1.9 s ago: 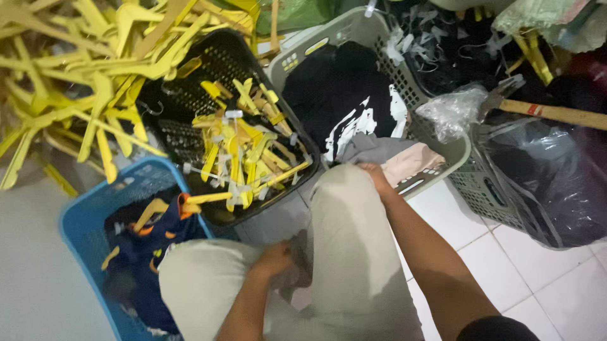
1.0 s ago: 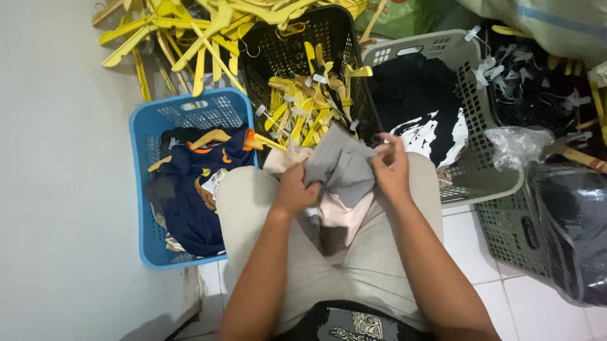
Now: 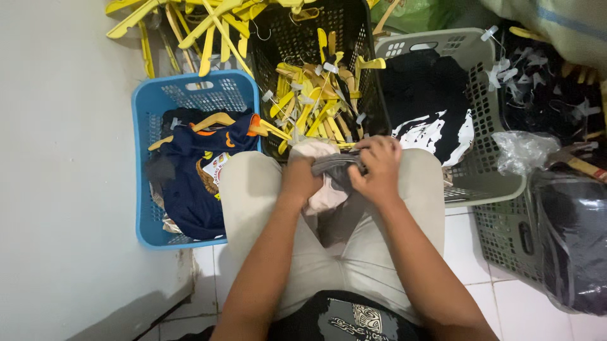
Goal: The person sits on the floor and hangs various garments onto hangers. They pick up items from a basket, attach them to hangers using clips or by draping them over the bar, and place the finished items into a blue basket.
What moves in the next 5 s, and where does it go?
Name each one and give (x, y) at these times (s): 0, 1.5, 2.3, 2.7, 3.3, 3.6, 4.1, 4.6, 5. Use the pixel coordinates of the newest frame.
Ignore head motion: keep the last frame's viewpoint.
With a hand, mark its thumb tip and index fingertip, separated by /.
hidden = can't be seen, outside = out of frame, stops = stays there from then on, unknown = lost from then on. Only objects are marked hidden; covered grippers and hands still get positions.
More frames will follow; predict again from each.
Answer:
gray and pink shorts: (325, 177) (341, 172) (334, 170) (333, 189) (329, 196) stops
wire hanger with clear clips: hidden hidden hidden hidden (309, 132) (307, 130) (310, 130) (296, 127) (306, 125)
left hand: (320, 181)/(319, 166) (322, 188)/(315, 175) (327, 186)/(318, 173) (328, 201)/(330, 193) (353, 196)/(352, 187) (359, 194)/(352, 180) (357, 192)/(353, 181) (361, 203)/(360, 195) (355, 208)/(355, 202)
right hand: (353, 169)/(362, 162) (376, 148)/(376, 137) (357, 151)/(356, 146) (338, 164)/(332, 152) (303, 155)/(308, 156) (300, 151)/(307, 152) (303, 155)/(304, 152) (309, 157)/(308, 151) (321, 160)/(322, 156)

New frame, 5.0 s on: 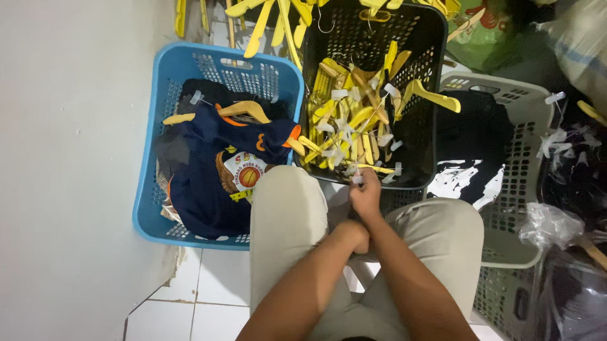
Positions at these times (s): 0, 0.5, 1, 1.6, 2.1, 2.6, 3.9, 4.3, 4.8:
gray and pink shorts: (349, 215) (364, 212) (361, 216) (353, 220) (356, 218) (350, 214) (357, 220) (360, 223) (348, 214)
wire hanger with clear clips: (347, 135) (401, 127) (403, 142) (379, 172) (386, 177) (382, 183) (372, 171) (373, 176) (384, 173)
wire hanger with clear clips: hidden (351, 151) (370, 159) (354, 162) (342, 159) (344, 164) (355, 165) (351, 173) (334, 157)
left hand: (374, 239)/(371, 229) (358, 239)/(354, 231) (358, 216)/(351, 195) (358, 180)/(346, 139) (360, 181)/(347, 146) (353, 168)/(331, 133) (367, 180)/(357, 145) (364, 187)/(353, 143) (353, 171)/(332, 137)
right hand: (353, 180)/(356, 176) (389, 191)/(392, 188) (390, 191)/(394, 190) (402, 228)/(411, 226) (412, 234)/(418, 229) (419, 240)/(422, 234) (401, 220)/(402, 220) (399, 218)/(400, 221) (428, 223)/(423, 223)

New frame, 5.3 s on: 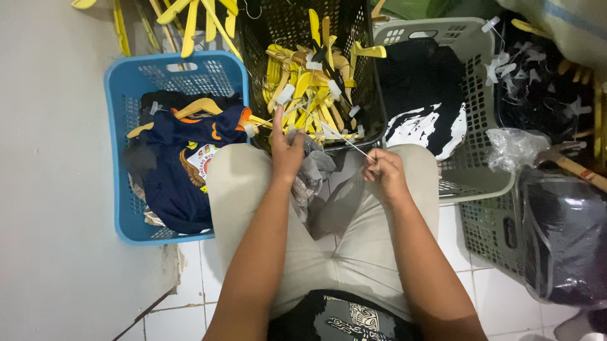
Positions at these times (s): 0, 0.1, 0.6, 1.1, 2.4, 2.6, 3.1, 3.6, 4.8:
gray and pink shorts: (313, 172) (313, 173) (319, 182) (320, 182) (314, 176) (315, 176) (323, 183) (331, 175) (337, 150)
wire hanger with clear clips: (329, 132) (329, 131) (324, 131) (320, 138) (326, 133) (324, 132) (330, 130) (379, 88) (385, 88)
wire hanger with clear clips: (285, 135) (285, 136) (290, 135) (284, 128) (282, 135) (282, 122) (304, 136) (311, 134) hidden
left hand: (303, 132)/(280, 106) (305, 131)/(283, 105) (317, 144)/(303, 114) (312, 140)/(284, 109) (311, 133)/(281, 105) (314, 137)/(286, 103) (317, 145)/(306, 109) (311, 178)/(314, 130) (266, 123)/(257, 120)
right hand: (374, 167)/(371, 167) (371, 167)/(369, 167) (361, 165)/(359, 169) (363, 167)/(362, 168) (368, 166)/(367, 169) (367, 165)/(366, 170) (375, 162)/(374, 162) (400, 151)/(398, 153) (387, 130)/(397, 129)

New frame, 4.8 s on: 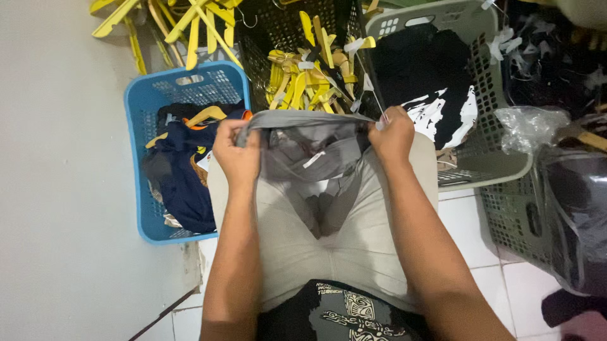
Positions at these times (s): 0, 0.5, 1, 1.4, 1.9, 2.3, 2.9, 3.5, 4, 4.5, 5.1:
gray and pink shorts: (305, 144) (291, 149) (297, 165) (289, 171) stops
wire hanger with clear clips: (368, 83) (334, 103) (354, 110) (333, 140) (306, 142) (313, 148) (295, 155) (294, 150) (327, 143) (320, 124) (303, 118)
left hand: (251, 126)/(241, 123) (256, 164)/(251, 125) (271, 175)/(273, 134) (284, 142)/(276, 126) (253, 134)/(254, 128) (275, 146)/(278, 137) (290, 145)/(292, 153) (297, 150)/(298, 148) (276, 139)/(279, 131) (274, 139)/(279, 133) (286, 174)/(292, 143)
right hand: (374, 124)/(384, 123) (349, 117)/(365, 131) (395, 116)/(412, 134) (373, 130)/(397, 142) (340, 140)/(358, 154) (347, 135)/(370, 151) (329, 149)/(341, 156) (312, 152)/(310, 147) (337, 147)/(341, 153) (311, 143)/(322, 122) (304, 120)/(305, 104)

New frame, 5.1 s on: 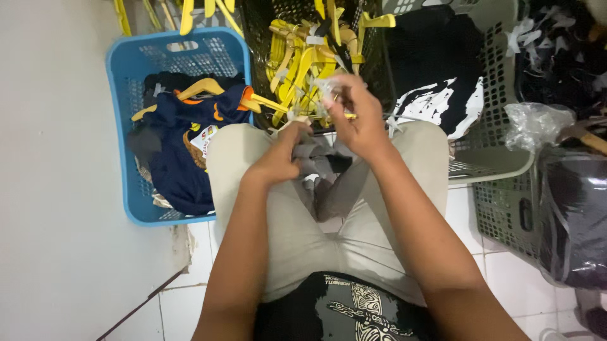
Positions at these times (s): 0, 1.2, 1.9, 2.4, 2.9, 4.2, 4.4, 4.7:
gray and pink shorts: (318, 159) (302, 153) (312, 153) (319, 143) (306, 143) (336, 145) (316, 138) (324, 145)
wire hanger with clear clips: (327, 99) (345, 124) (353, 124) (349, 122) (320, 108) (315, 117) (317, 116) (306, 117)
left hand: (298, 159)/(307, 126) (295, 126)/(289, 127) (310, 136)/(300, 115) (299, 126)/(294, 110) (256, 118)/(250, 104) (341, 133)/(336, 107) (383, 143)/(386, 120) (369, 125)/(369, 114)
right hand: (329, 103)/(331, 84) (312, 120)/(311, 109) (306, 119)/(310, 124) (316, 136)/(331, 111) (348, 164)/(355, 118) (370, 138)/(370, 124) (369, 143)/(368, 131) (375, 147)/(380, 135)

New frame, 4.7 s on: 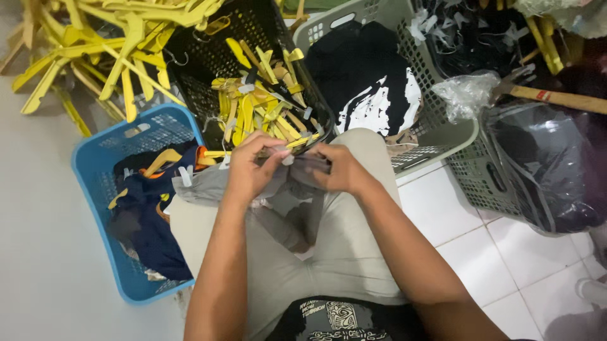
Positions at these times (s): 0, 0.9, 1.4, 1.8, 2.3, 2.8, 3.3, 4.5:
gray and pink shorts: (256, 185) (237, 183) (237, 184) (281, 140) (284, 130) (134, 161) (156, 215) (156, 215)
wire hanger with clear clips: (232, 165) (235, 165) (239, 163) (278, 103) (279, 80) (139, 97) hidden (154, 169)
left hand: (289, 153)/(285, 144) (299, 159)/(290, 154) (302, 162)/(293, 141) (275, 156)/(249, 139) (298, 168)/(295, 150) (135, 208)/(93, 220) (202, 258)/(209, 258) (316, 210)/(316, 208)
right hand: (309, 168)/(309, 156) (308, 165)/(300, 158) (307, 177)/(297, 157) (339, 132)/(336, 133) (344, 126)/(337, 131) (184, 129)/(179, 126) (272, 178)/(283, 178) (359, 138)/(374, 130)

